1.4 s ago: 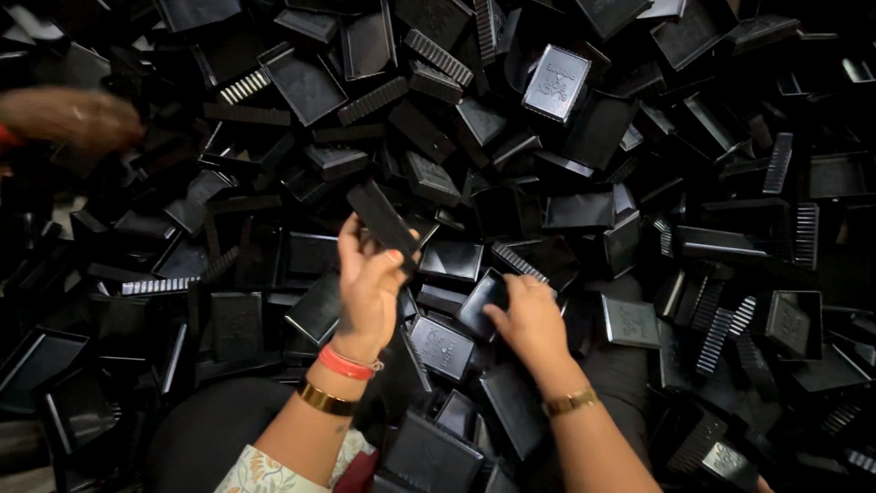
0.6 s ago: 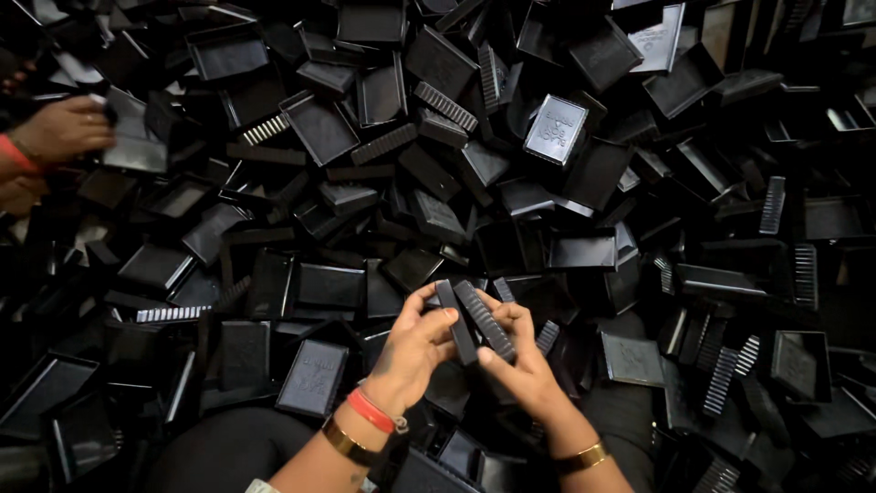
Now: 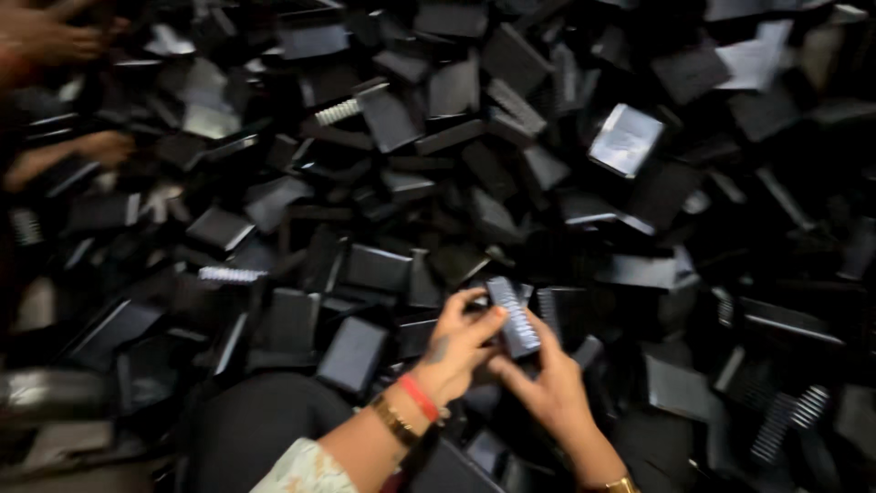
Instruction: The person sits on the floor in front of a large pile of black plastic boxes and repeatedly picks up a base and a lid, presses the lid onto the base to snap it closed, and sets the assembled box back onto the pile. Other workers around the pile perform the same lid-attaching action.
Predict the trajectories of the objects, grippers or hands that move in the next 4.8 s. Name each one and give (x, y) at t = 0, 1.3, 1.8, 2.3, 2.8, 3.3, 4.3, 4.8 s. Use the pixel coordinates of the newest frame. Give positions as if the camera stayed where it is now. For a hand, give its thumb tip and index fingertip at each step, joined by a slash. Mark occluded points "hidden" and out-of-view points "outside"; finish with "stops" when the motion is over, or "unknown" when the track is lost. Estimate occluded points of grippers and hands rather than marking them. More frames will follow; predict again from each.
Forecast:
black ribbed box lid: hidden (520, 329) (551, 323) (544, 325) (516, 322) (534, 315) (530, 381) hidden
black plastic box base: hidden hidden hidden hidden (499, 323) (496, 329) (525, 385) hidden
left hand: (501, 313)/(487, 293) (480, 319)/(471, 299) (419, 275)/(432, 243) (418, 279)/(432, 236) (501, 328)/(495, 285) (499, 324)/(482, 278) (505, 378)/(518, 340) (344, 280)/(326, 228)
right hand: (507, 357)/(525, 317) (539, 340)/(501, 316) (566, 318)/(533, 311) (559, 316)/(526, 315) (509, 335)/(504, 309) (537, 331)/(522, 306) (619, 315)/(569, 329) (543, 325)/(523, 333)

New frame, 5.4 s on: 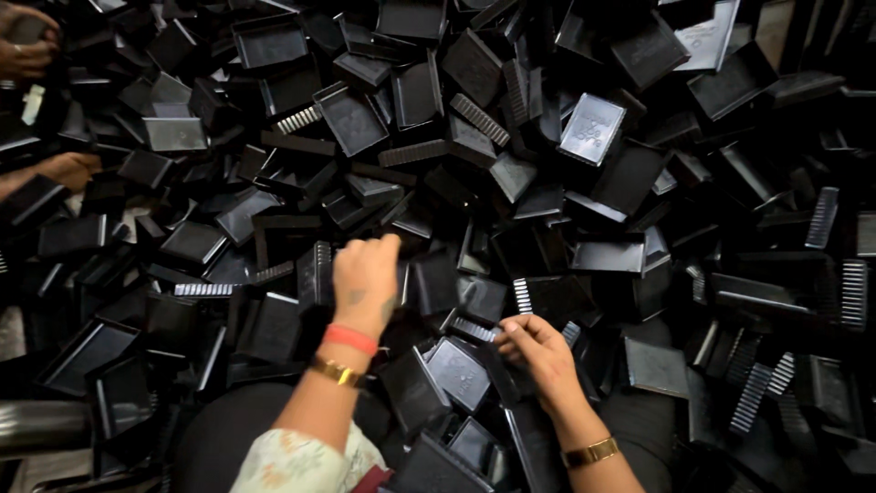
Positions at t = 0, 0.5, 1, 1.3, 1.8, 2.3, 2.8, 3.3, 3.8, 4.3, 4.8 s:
black ribbed box lid: hidden (580, 293) (546, 310) (521, 312) (501, 333) (487, 395) stops
black plastic box base: hidden hidden (460, 295) (493, 317) (496, 340) hidden hidden hidden hidden hidden hidden
black plastic box half: hidden hidden hidden hidden hidden hidden (425, 282) (450, 318) (533, 218) hidden hidden
black ribbed box lid: hidden hidden hidden hidden hidden hidden hidden (511, 324) (523, 310) (507, 312) (524, 313)
left hand: (391, 256)/(397, 250) (467, 310)/(461, 282) (466, 315)/(444, 267) (507, 330)/(472, 282) (481, 297)/(462, 285) (474, 337)/(471, 292) (428, 296)/(420, 264) (437, 299)/(440, 276) (478, 340)/(451, 299) (481, 327)/(470, 259) (486, 325)/(474, 260)
right hand: (511, 324)/(501, 320) (567, 326)/(566, 281) (572, 302)/(537, 286) (530, 314)/(522, 287) (544, 323)/(516, 323) (519, 322)/(521, 302) (522, 322)/(521, 295) (518, 349)/(541, 295) (523, 345)/(532, 304) (527, 330)/(515, 306) (542, 327)/(531, 302)

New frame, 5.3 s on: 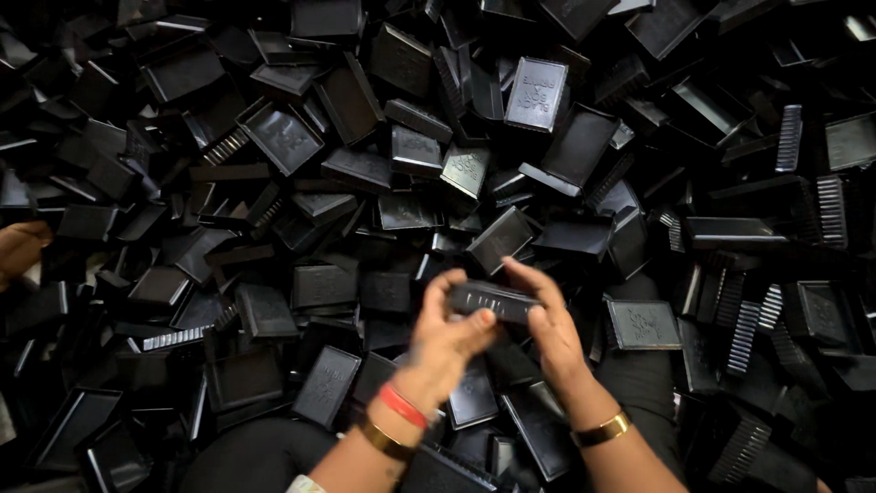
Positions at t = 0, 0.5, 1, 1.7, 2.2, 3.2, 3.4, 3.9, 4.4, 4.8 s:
black ribbed box lid: (494, 300) (577, 328) hidden hidden hidden hidden hidden hidden hidden hidden
black plastic box base: (490, 308) (577, 332) hidden hidden hidden hidden hidden hidden hidden hidden
black ribbed box lid: hidden hidden (508, 294) (524, 322) (480, 295) hidden hidden hidden hidden hidden
black plastic box base: hidden hidden hidden (495, 313) (471, 305) hidden hidden hidden hidden hidden
black plastic box base: hidden hidden hidden hidden hidden (461, 249) (394, 282) (407, 282) (451, 319) (451, 322)
black ribbed box lid: hidden hidden hidden hidden hidden hidden (502, 291) (486, 300) (465, 301) (457, 313)
left hand: (496, 321)/(472, 282) (547, 369)/(545, 322) (507, 339)/(490, 305) (492, 339)/(464, 271) (472, 301)/(444, 266) (436, 269)/(423, 230) (380, 302)/(392, 263) (384, 279)/(411, 270) (448, 319)/(428, 280) (444, 313)/(424, 282)
right hand: (541, 305)/(515, 283) (645, 282)/(581, 300) (519, 302)/(512, 270) (526, 304)/(514, 266) (482, 341)/(488, 285) (499, 316)/(502, 285) (517, 301)/(510, 268) (491, 323)/(506, 284) (478, 336)/(477, 290) (463, 360)/(461, 322)

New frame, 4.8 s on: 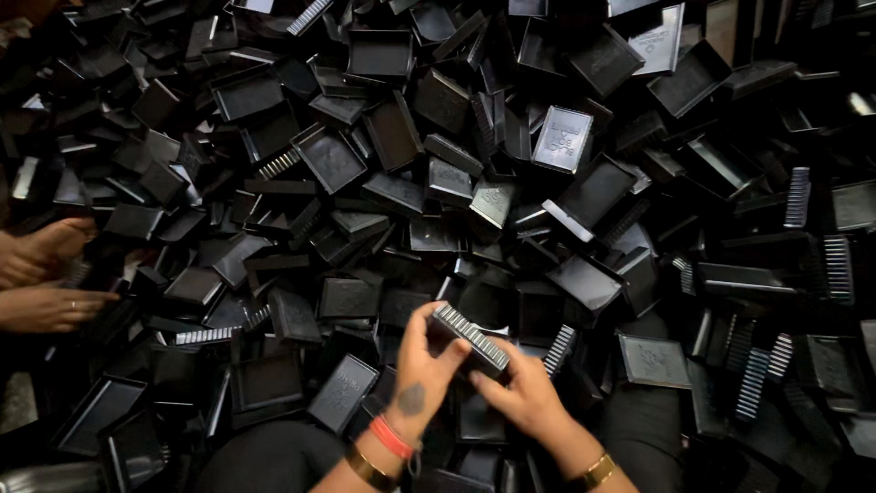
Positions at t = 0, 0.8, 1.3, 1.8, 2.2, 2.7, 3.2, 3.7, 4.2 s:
black ribbed box lid: hidden (533, 328) (551, 310) (504, 332) (526, 338) (552, 420) hidden hidden hidden
black plastic box base: hidden hidden hidden (473, 315) (521, 344) (550, 424) hidden hidden hidden
black embossed box half: hidden hidden hidden hidden hidden hidden hidden (396, 206) (397, 225)
black embossed box half: hidden hidden hidden hidden hidden hidden (367, 298) (353, 248) (351, 276)
black ribbed box lid: hidden hidden hidden hidden hidden hidden hidden (496, 332) (588, 298)
left hand: (460, 335)/(442, 305) (502, 332)/(504, 313) (416, 326)/(426, 281) (491, 356)/(472, 277) (535, 370)/(511, 319) (521, 451)/(535, 402) (381, 324)/(361, 264) (459, 321)/(475, 311) (473, 291)/(469, 265)
right hand: (474, 384)/(473, 347) (514, 340)/(525, 315) (580, 315)/(548, 285) (514, 358)/(499, 318) (588, 357)/(556, 318) (627, 303)/(580, 330) (542, 315)/(548, 299) (503, 339)/(508, 315) (574, 329)/(567, 288)

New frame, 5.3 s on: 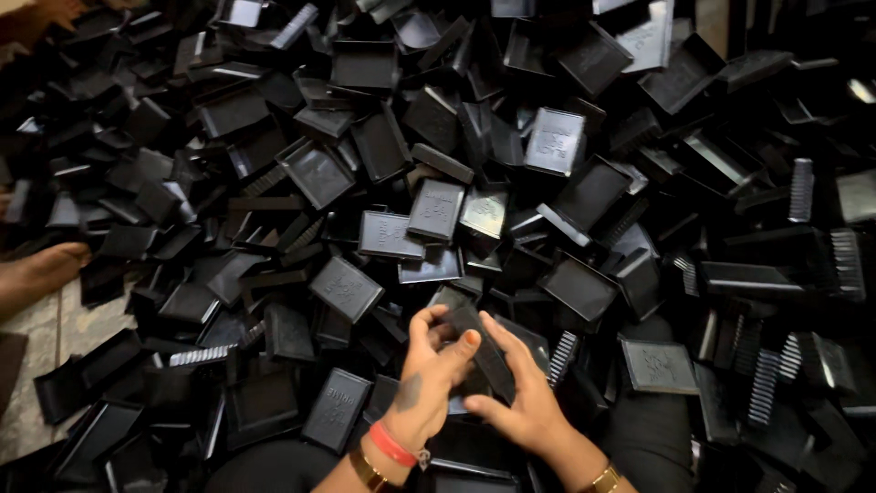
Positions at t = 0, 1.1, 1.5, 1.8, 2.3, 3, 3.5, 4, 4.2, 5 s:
black ribbed box lid: (485, 351) (472, 322) hidden hidden hidden hidden hidden hidden hidden hidden
black plastic box base: (471, 353) (466, 331) hidden hidden hidden hidden hidden hidden hidden hidden
black ribbed box lid: hidden hidden (502, 323) (506, 326) (497, 323) (487, 327) (490, 331) (501, 320) (482, 332) (482, 331)
black plastic box base: hidden hidden hidden hidden hidden (472, 331) (475, 344) (473, 357) (474, 342) (473, 339)
left hand: (471, 338)/(450, 311) (477, 343)/(443, 295) (455, 301)/(456, 304) (444, 303)/(434, 291) (478, 335)/(470, 316) (468, 321)/(439, 293) (470, 330)/(451, 279) (471, 343)/(459, 284) (475, 335)/(459, 285) (475, 330)/(457, 287)
right hand: (482, 387)/(491, 329) (492, 364)/(493, 320) (490, 358)/(530, 298) (503, 353)/(532, 307) (497, 357)/(502, 310) (487, 362)/(493, 314) (508, 351)/(492, 332) (519, 342)/(499, 318) (506, 351)/(492, 325) (498, 363)/(491, 329)

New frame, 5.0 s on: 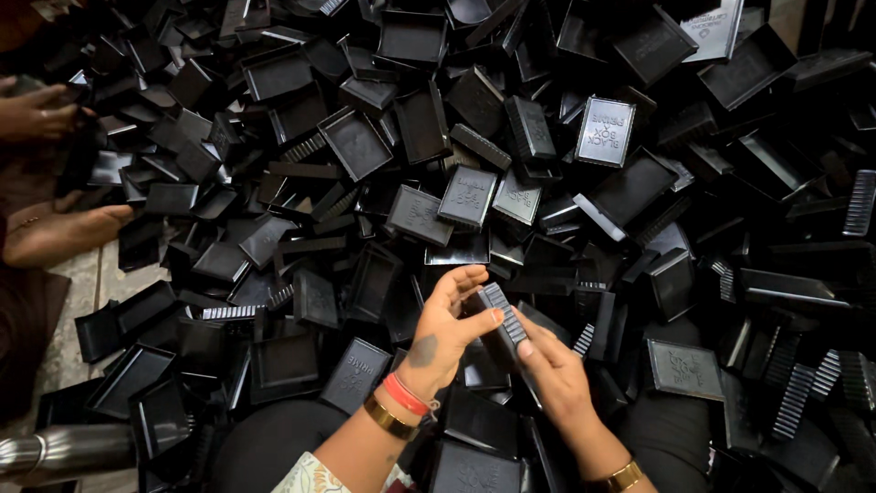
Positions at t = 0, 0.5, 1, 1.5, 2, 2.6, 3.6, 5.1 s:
black ribbed box lid: hidden hidden hidden (544, 342) (541, 329) (503, 327) (481, 309) hidden
black plastic box base: hidden hidden hidden hidden (528, 332) (491, 332) (475, 313) hidden
left hand: (499, 315)/(483, 272) (514, 343)/(509, 329) (479, 320)/(474, 295) (436, 304)/(438, 294) (521, 362)/(521, 319) (493, 324)/(467, 289) (462, 320)/(457, 303) (525, 355)/(480, 283)
right hand: (518, 351)/(514, 317) (601, 310)/(549, 321) (506, 370)/(516, 302) (563, 317)/(539, 300) (532, 342)/(560, 304) (496, 366)/(512, 310) (499, 363)/(503, 313) (539, 343)/(537, 297)

